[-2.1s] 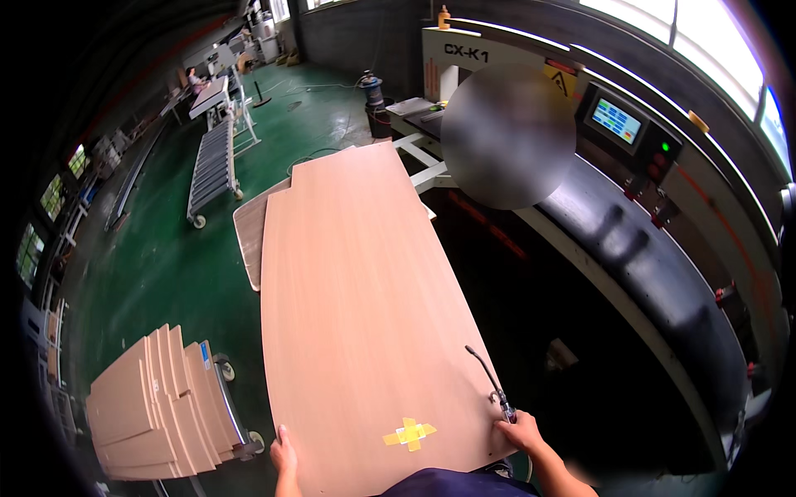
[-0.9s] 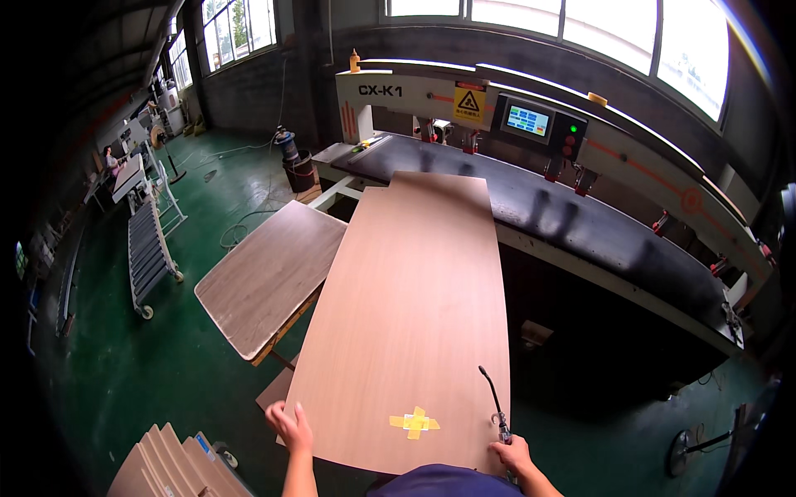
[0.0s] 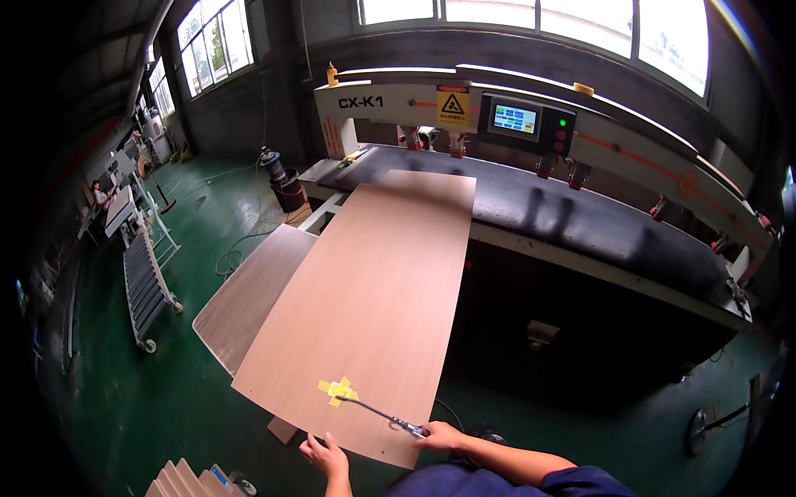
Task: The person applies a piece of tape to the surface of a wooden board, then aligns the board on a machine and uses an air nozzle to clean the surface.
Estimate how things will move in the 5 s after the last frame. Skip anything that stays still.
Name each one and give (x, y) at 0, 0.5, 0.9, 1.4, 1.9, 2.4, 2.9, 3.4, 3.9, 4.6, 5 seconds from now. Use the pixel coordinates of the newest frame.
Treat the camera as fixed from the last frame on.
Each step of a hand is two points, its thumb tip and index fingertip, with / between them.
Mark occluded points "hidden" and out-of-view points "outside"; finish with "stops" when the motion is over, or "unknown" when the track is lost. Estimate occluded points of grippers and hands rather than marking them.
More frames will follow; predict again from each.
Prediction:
large notched wooden board with yellow tape: (377, 296) (371, 278) (367, 275) (384, 277) (378, 274) (381, 241) (381, 227) (387, 221) (385, 226) stops
air blow gun with long nozzle and hose: (405, 426) (438, 339) (470, 278) (528, 225) (474, 197) (461, 219) (449, 216) stops
left hand: (328, 438)/(310, 434) (289, 420)/(277, 417) (280, 421)/(271, 419) (286, 430)/(275, 434) (277, 405)/(265, 412) (277, 397)/(266, 409) (283, 357)/(274, 371) (288, 341)/(279, 356) (284, 355)/(274, 366) (291, 342)/(281, 356) (291, 345)/(276, 357)
right hand: (413, 444)/(424, 443) (442, 356)/(453, 355) (467, 292)/(477, 297) (523, 233)/(525, 236) (474, 205)/(478, 209) (459, 225)/(466, 227) (449, 223)/(457, 221) stops

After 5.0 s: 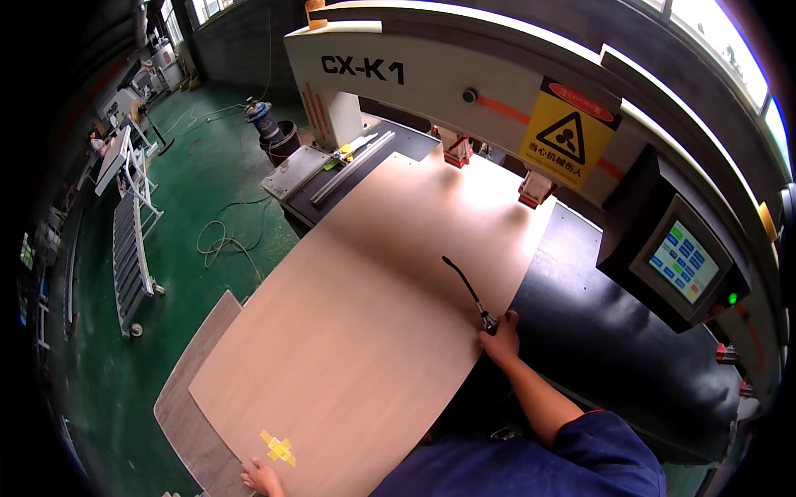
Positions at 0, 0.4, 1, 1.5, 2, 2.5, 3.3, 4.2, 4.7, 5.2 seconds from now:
large notched wooden board with yellow tape: (371, 311) (371, 318) (368, 316) (365, 315) (358, 315) (354, 314) (374, 309) (368, 313) (375, 312) (377, 315)
air blow gun with long nozzle and hose: (486, 319) (499, 313) (485, 193) (468, 177) (451, 163) (449, 169) (542, 340) (478, 378) (517, 374) (516, 374)
left hand: (254, 460)/(242, 465) (256, 457)/(244, 465) (259, 450)/(248, 465) (262, 447)/(250, 463) (261, 446)/(253, 463) (264, 446)/(254, 462) (266, 444)/(248, 451) (269, 434)/(251, 431) stops
right hand: (482, 335)/(497, 320) (493, 328)/(505, 321) (473, 198)/(474, 208) (456, 175)/(456, 191) (441, 154)/(431, 172) (443, 162)/(430, 180) (527, 352)/(540, 357) (472, 391)/(476, 399) (506, 381)/(504, 391) (509, 378)/(504, 389)

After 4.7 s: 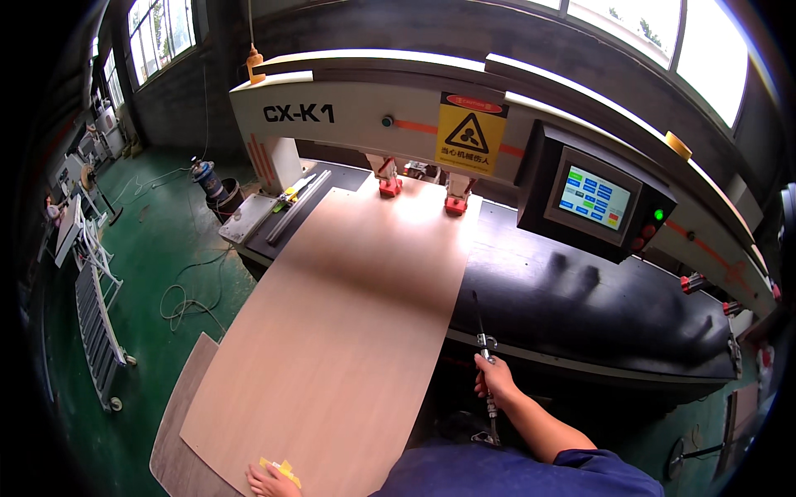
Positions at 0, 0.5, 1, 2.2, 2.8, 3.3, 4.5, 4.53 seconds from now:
large notched wooden board with yellow tape: (341, 329) (343, 332) (341, 330) (343, 332) (340, 333) (341, 334) (317, 372) (316, 372)
air blow gun with long nozzle and hose: (484, 348) (483, 348) (514, 321) (489, 337) (480, 341) stops
right hand: (476, 356)/(478, 367) (478, 353)/(477, 365) (507, 320)/(505, 332) (481, 341)/(483, 354) (469, 346)/(473, 359) (469, 348)/(473, 361) (472, 346)/(482, 357) (472, 346)/(482, 357)

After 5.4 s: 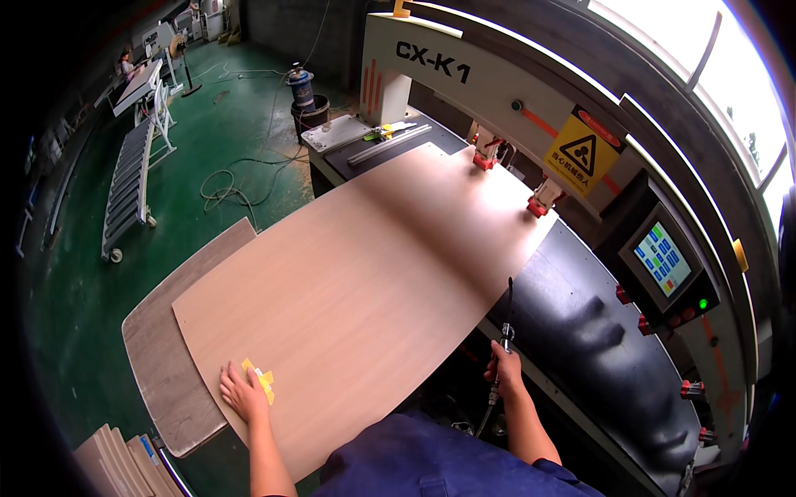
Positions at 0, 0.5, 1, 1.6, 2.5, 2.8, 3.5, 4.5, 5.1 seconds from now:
large notched wooden board with yellow tape: (367, 296) (346, 306) (336, 319) (311, 408) (271, 427) (278, 420) (250, 436) (263, 427) (256, 447)
air blow gun with long nozzle and hose: (506, 339) (511, 327) (499, 292) (471, 340) (412, 425) (443, 395) (406, 300) hidden hidden
left hand: (248, 371)/(228, 364) (238, 417)/(235, 426) (257, 429)/(266, 440) outside outside outside outside outside outside/(310, 493)
right hand: (494, 342)/(493, 356) (498, 329)/(497, 340) (491, 306)/(489, 315) (474, 377)/(477, 378) (408, 442)/(417, 443) (432, 411)/(438, 417) (399, 316)/(408, 315) (424, 353)/(429, 345) (386, 395)/(389, 384)

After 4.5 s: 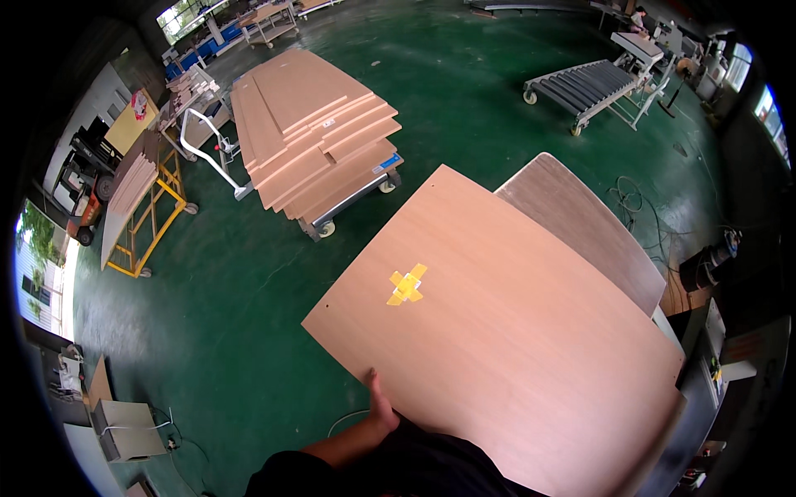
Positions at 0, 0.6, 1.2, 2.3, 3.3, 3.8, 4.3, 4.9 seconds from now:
large notched wooden board with yellow tape: (504, 335) (496, 337) (514, 367) (514, 367) (514, 367) (514, 367) (514, 367) (516, 348)
left hand: (374, 371)/(398, 363) (403, 370)/(414, 368) (345, 454)/(348, 449) (284, 485)/(286, 483) (272, 485)/(276, 487) (268, 450)/(272, 450) (289, 434)/(289, 434) (353, 238)/(347, 249)
right hand: (567, 465)/(569, 466) (539, 444)/(544, 443) (497, 467)/(502, 464) outside outside outside outside (546, 496)/(540, 483)

